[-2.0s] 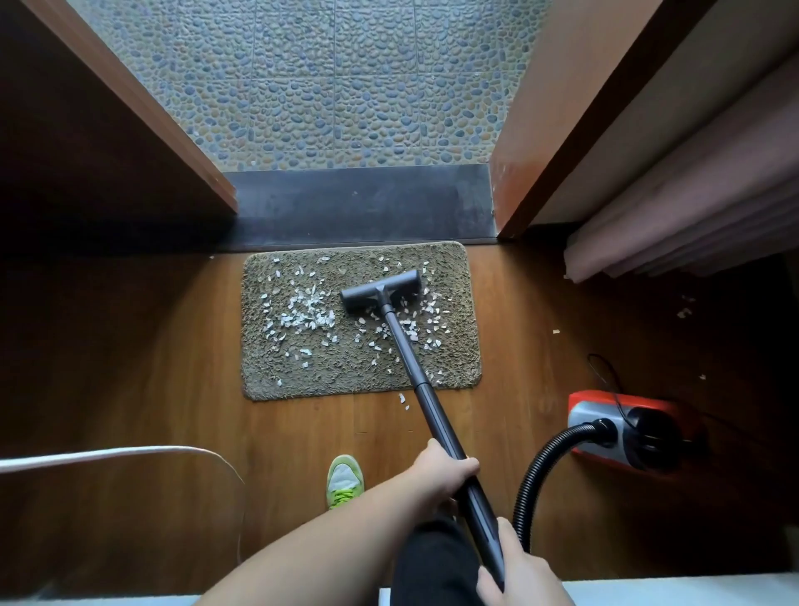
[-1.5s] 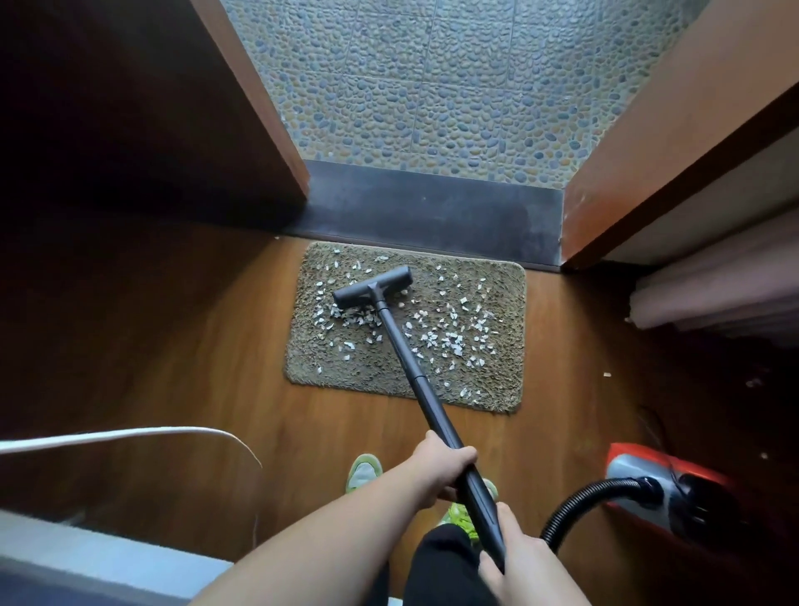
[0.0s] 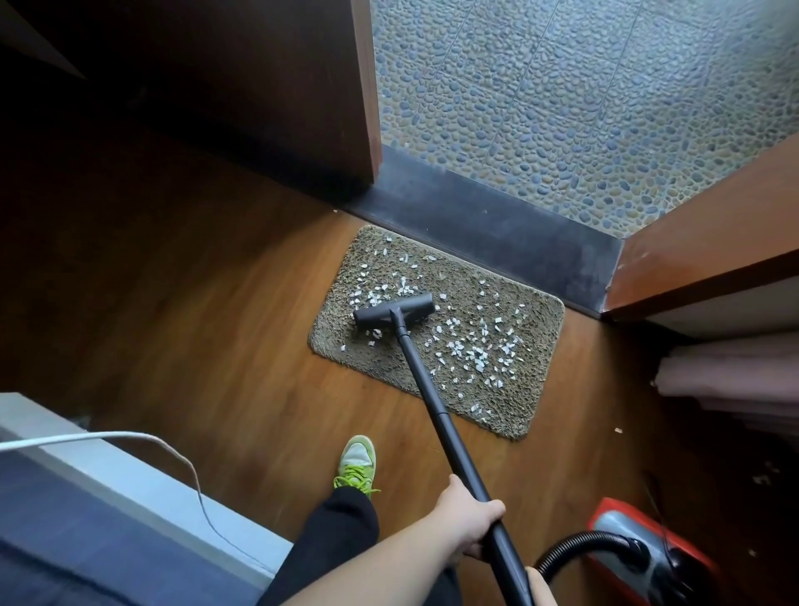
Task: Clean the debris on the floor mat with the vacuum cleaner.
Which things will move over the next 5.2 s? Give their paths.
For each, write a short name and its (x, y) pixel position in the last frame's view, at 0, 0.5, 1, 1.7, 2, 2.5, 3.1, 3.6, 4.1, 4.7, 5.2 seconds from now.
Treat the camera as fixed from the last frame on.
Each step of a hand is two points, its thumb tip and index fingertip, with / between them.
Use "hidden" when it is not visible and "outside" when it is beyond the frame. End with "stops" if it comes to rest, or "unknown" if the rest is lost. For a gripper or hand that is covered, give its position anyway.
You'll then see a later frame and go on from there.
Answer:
black vacuum wand with floor nozzle: hidden hidden hidden (436, 351) (429, 335) (429, 347) (448, 397) (453, 422) (427, 390) (408, 358) (430, 404)

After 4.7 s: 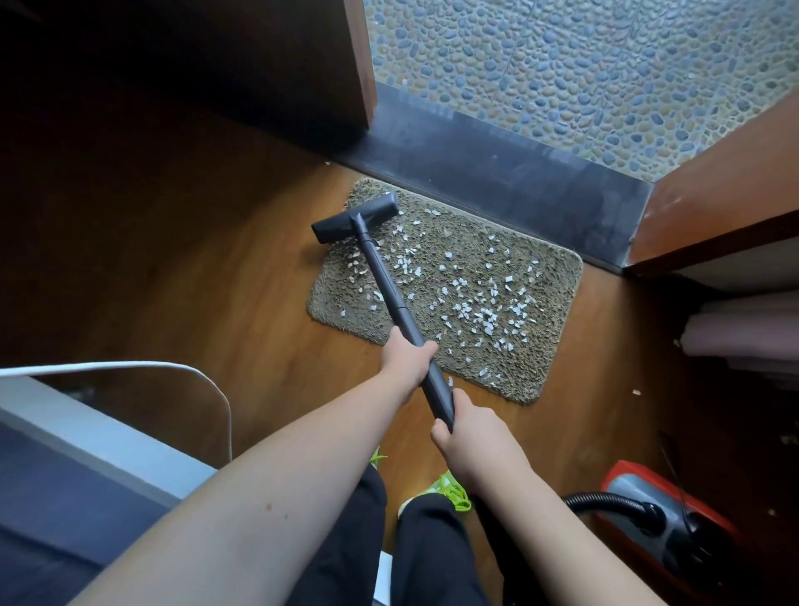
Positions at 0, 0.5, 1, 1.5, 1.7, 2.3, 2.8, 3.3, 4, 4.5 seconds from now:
black vacuum wand with floor nozzle: (406, 325) (431, 374) (465, 415) (446, 383) (431, 359) (415, 293) (414, 275) (416, 277) (428, 297) (438, 315)
left hand: (431, 343)/(414, 338) (464, 396)/(434, 378) (501, 447)/(457, 417) (479, 409)/(439, 385) (467, 382)/(425, 362) (447, 315)/(427, 309) (450, 300)/(431, 299) (446, 298)/(424, 293) (454, 316)/(428, 306) (467, 335)/(437, 321)
right hand: (439, 413)/(450, 407) (476, 475)/(487, 472) (518, 546)/(523, 506) (494, 494)/(499, 460) (476, 463)/(481, 442) (454, 377)/(461, 374) (456, 358)/(463, 360) (445, 357)/(457, 354) (459, 383)/(469, 377) (472, 403)/(479, 391)

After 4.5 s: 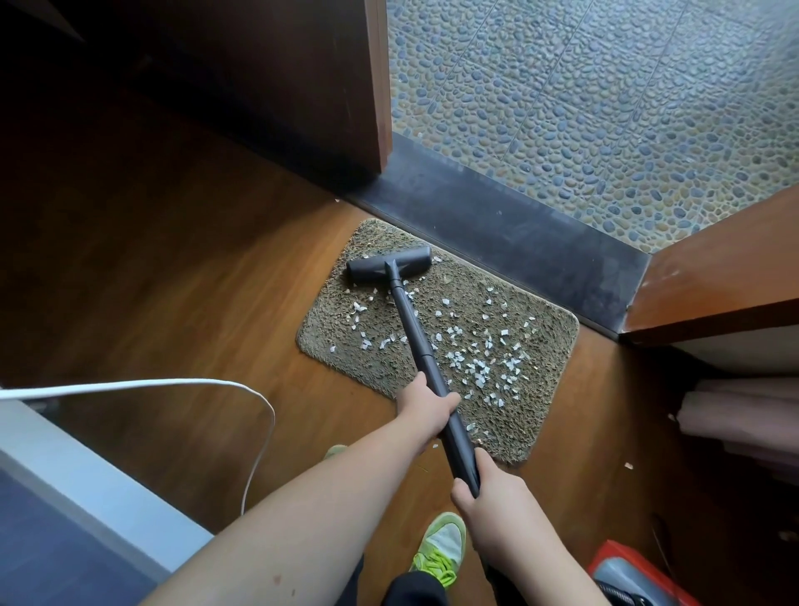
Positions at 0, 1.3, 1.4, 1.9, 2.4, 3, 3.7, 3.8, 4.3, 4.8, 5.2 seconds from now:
black vacuum wand with floor nozzle: (428, 367) (414, 339) (420, 348) (431, 382) (416, 373) (397, 383) (441, 446) (450, 457) (473, 489) (483, 428) (498, 431)
left hand: (456, 391)/(428, 372) (445, 361)/(427, 358) (449, 372)/(431, 365) (467, 410)/(444, 405) (448, 414)/(434, 420) (434, 463)/(422, 444) (480, 535)/(462, 507) (489, 548)/(467, 512) (508, 588)/(482, 545) (503, 485)/(472, 446) (519, 485)/(483, 440)
right hand: (455, 471)/(464, 457) (439, 431)/(452, 434) (445, 445)/(456, 446) (461, 492)/(468, 486) (443, 489)/(455, 486) (413, 509)/(423, 495) (466, 601)/(472, 570) outside/(481, 579) outside (489, 555)/(493, 556) (505, 555)/(511, 569)

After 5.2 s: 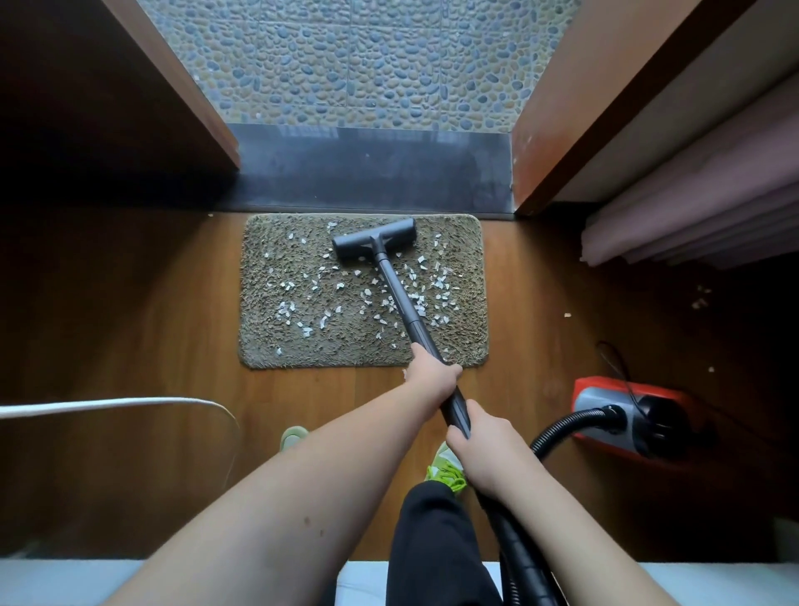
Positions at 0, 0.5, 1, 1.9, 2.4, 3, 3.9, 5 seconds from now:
black vacuum wand with floor nozzle: (418, 334) (451, 376) (460, 403) (412, 309) (431, 350) (454, 405) (478, 413) (481, 393)
left hand: (458, 368)/(420, 350) (491, 422)/(439, 388) (501, 456)/(449, 417) (447, 334)/(423, 327) (470, 386)/(440, 372) (495, 448)/(441, 409) (513, 458)/(471, 427) (507, 430)/(480, 417)
right hand: (455, 420)/(464, 428) (494, 486)/(493, 470) (503, 520)/(515, 482) (435, 383)/(442, 388) (466, 441)/(476, 451) (497, 524)/(499, 497) (517, 536)/(521, 527) (519, 501)/(523, 486)

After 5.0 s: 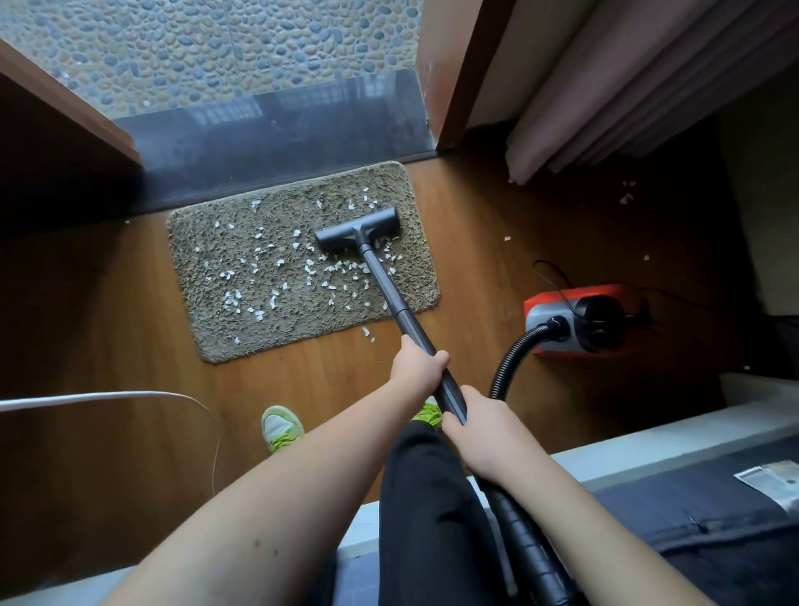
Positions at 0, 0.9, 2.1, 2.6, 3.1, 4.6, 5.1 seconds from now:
black vacuum wand with floor nozzle: (408, 324) (421, 334) (409, 322) (402, 314) (376, 269) (391, 291) (379, 257)
left hand: (442, 352)/(419, 347) (457, 365)/(429, 353) (451, 357)/(408, 337) (443, 347)/(399, 329) (415, 296)/(397, 297) (431, 322)/(391, 305) (420, 282)/(402, 282)
right hand: (448, 407)/(455, 395) (455, 423)/(461, 422) (447, 411)/(462, 384) (441, 405)/(446, 387) (407, 339)/(418, 350) (429, 375)/(432, 372) (409, 321)/(420, 333)

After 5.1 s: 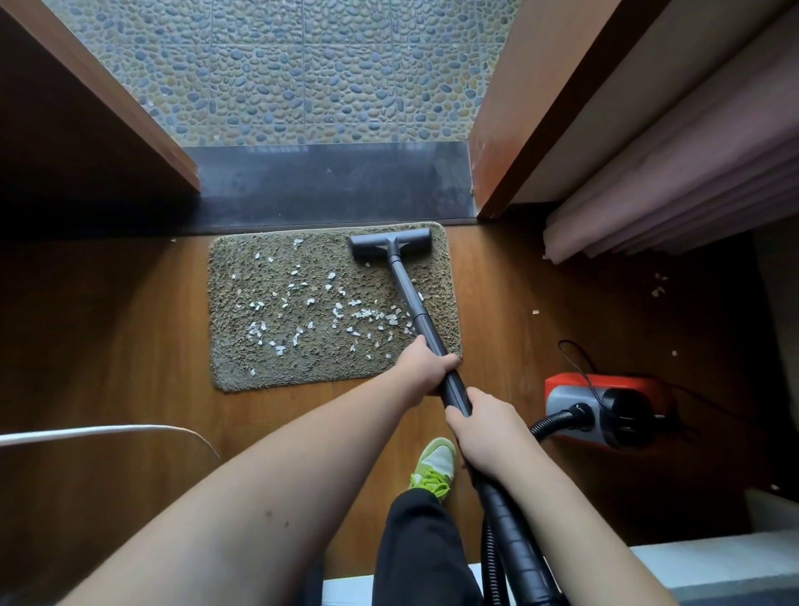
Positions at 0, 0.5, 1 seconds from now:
black vacuum wand with floor nozzle: (426, 329) (432, 346) (439, 375)
left hand: (460, 358)/(440, 353) (460, 381)/(443, 373) (475, 412)/(436, 384)
right hand: (451, 403)/(461, 417) (457, 427)/(468, 439) (469, 471)/(477, 467)

